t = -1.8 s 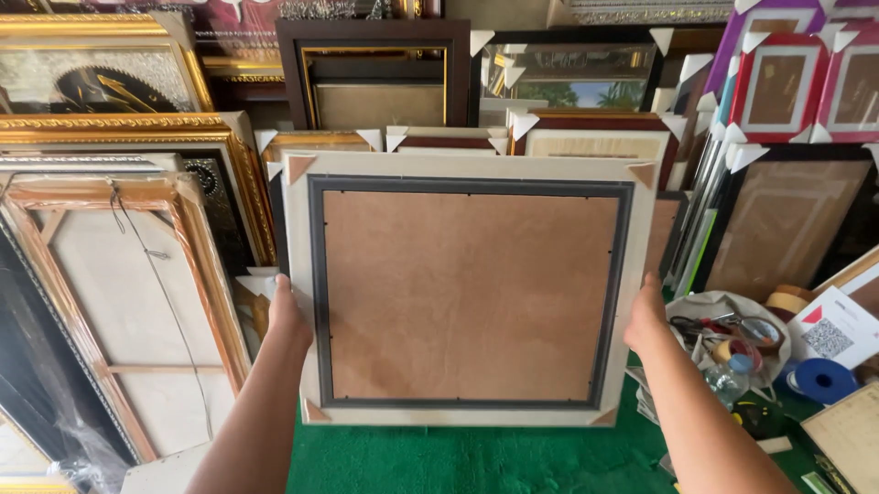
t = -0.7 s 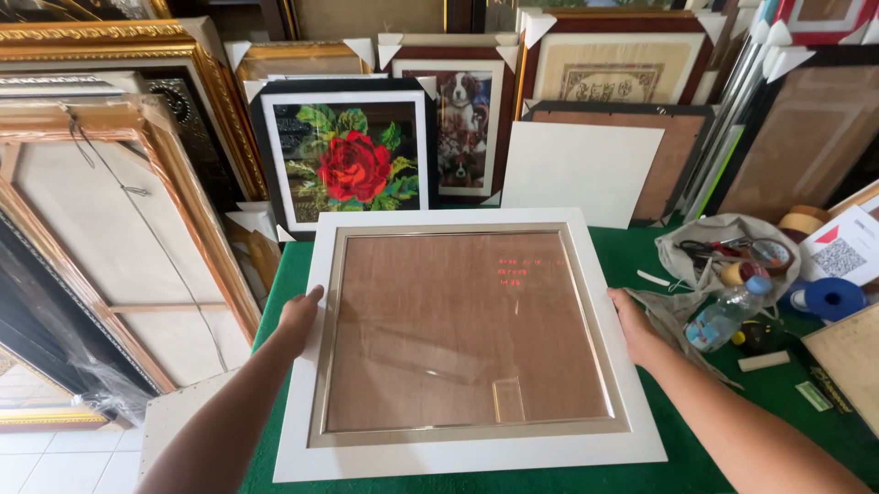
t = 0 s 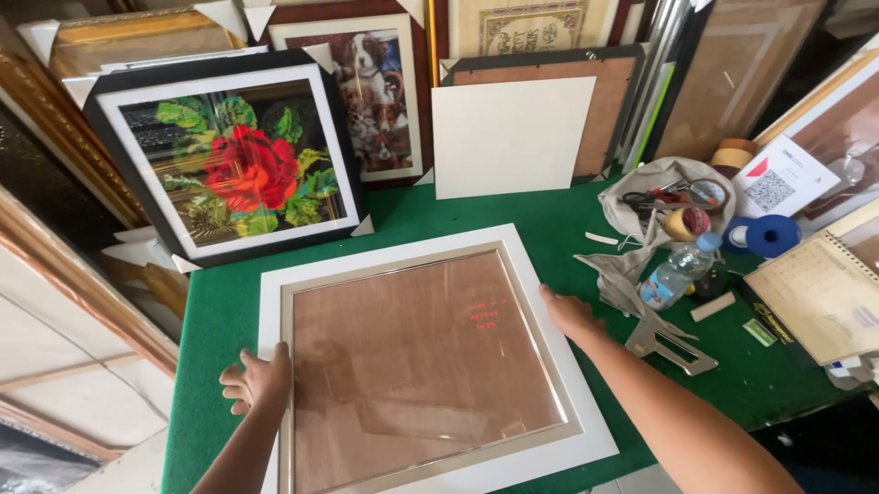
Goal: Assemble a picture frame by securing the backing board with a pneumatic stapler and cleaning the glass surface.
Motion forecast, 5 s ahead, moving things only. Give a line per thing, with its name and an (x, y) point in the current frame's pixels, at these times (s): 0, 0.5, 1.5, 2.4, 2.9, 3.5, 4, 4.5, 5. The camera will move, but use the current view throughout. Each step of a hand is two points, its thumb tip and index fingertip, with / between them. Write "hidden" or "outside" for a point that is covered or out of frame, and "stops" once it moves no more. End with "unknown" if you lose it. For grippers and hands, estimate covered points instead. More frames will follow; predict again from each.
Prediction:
grey cleaning cloth: (625, 281) (625, 281) (443, 322) (376, 316) (303, 348) (294, 386) (336, 417) (481, 383) (417, 426)
left hand: (282, 347)/(248, 356) (484, 330)/(462, 308) (314, 374)/(310, 371) (254, 401)/(237, 392) (246, 399)/(237, 389) (236, 400)/(237, 392) (247, 388)/(241, 387) (241, 385)/(236, 387) (243, 390)/(233, 391)
right hand: (543, 282)/(547, 300) (623, 233)/(608, 241) (439, 337)/(429, 311) (380, 325)/(382, 298) (310, 361)/(296, 335) (285, 407)/(283, 370) (324, 430)/(332, 394) (475, 379)/(495, 351) (413, 432)/(421, 394)

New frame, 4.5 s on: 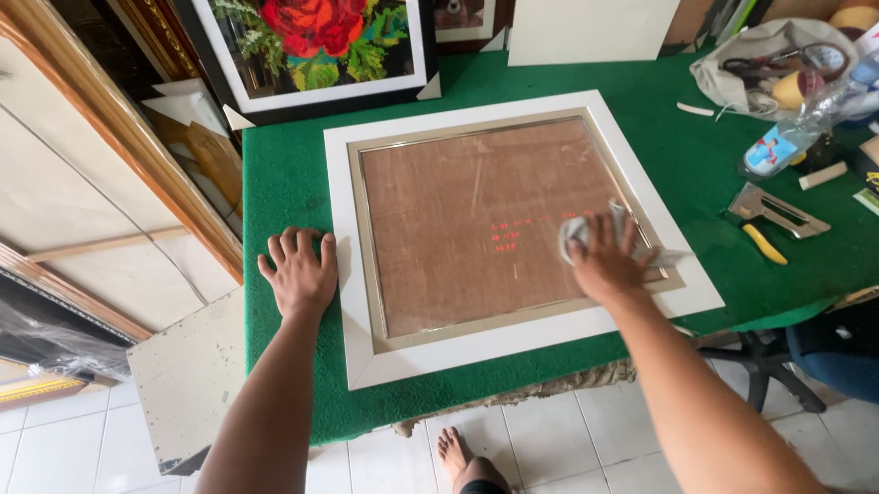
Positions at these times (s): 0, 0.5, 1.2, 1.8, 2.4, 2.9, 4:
grey cleaning cloth: (591, 237) (527, 274) (509, 284) (397, 259) (447, 239) (419, 147) (604, 216)
left hand: (328, 234)/(318, 241) (331, 240)/(316, 245) (331, 238)/(315, 244) (331, 240)/(315, 234) (328, 241)/(314, 233) (329, 242)/(316, 228) (551, 242)/(539, 224)
right hand: (577, 240)/(595, 215) (513, 288)/(517, 254) (497, 317)/(487, 269) (382, 301)/(389, 234) (445, 264)/(440, 229) (404, 172)/(407, 146) (554, 247)/(569, 215)

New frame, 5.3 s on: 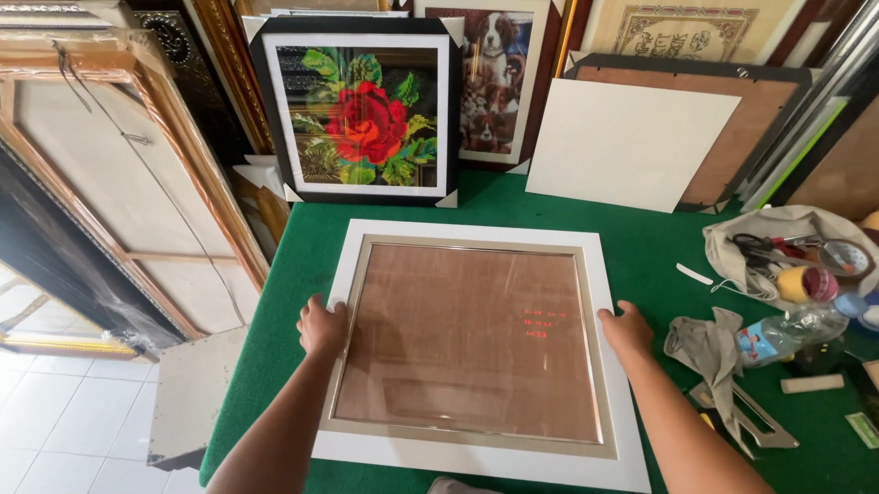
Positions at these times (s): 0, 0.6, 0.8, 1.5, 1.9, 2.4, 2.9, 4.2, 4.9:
white picture frame with brown backing: (471, 340) (472, 336) (471, 336) (472, 296) (479, 163) (486, 183) (479, 262) (461, 322) (462, 320)
left hand: (338, 304)/(320, 297) (350, 293)/(332, 300) (350, 293)/(328, 300) (327, 251)/(308, 267) (236, 110)/(269, 139) (244, 153)/(273, 156) (298, 226)/(310, 217) (348, 295)/(322, 291) (409, 325)/(391, 289)
right hand: (599, 310)/(620, 306) (593, 313)/(617, 306) (595, 323)/(620, 311) (632, 256)/(623, 267) (741, 120)/(711, 136) (705, 179)/(679, 183) (664, 240)/(647, 256) (592, 305)/(604, 309) (565, 329)/(580, 302)

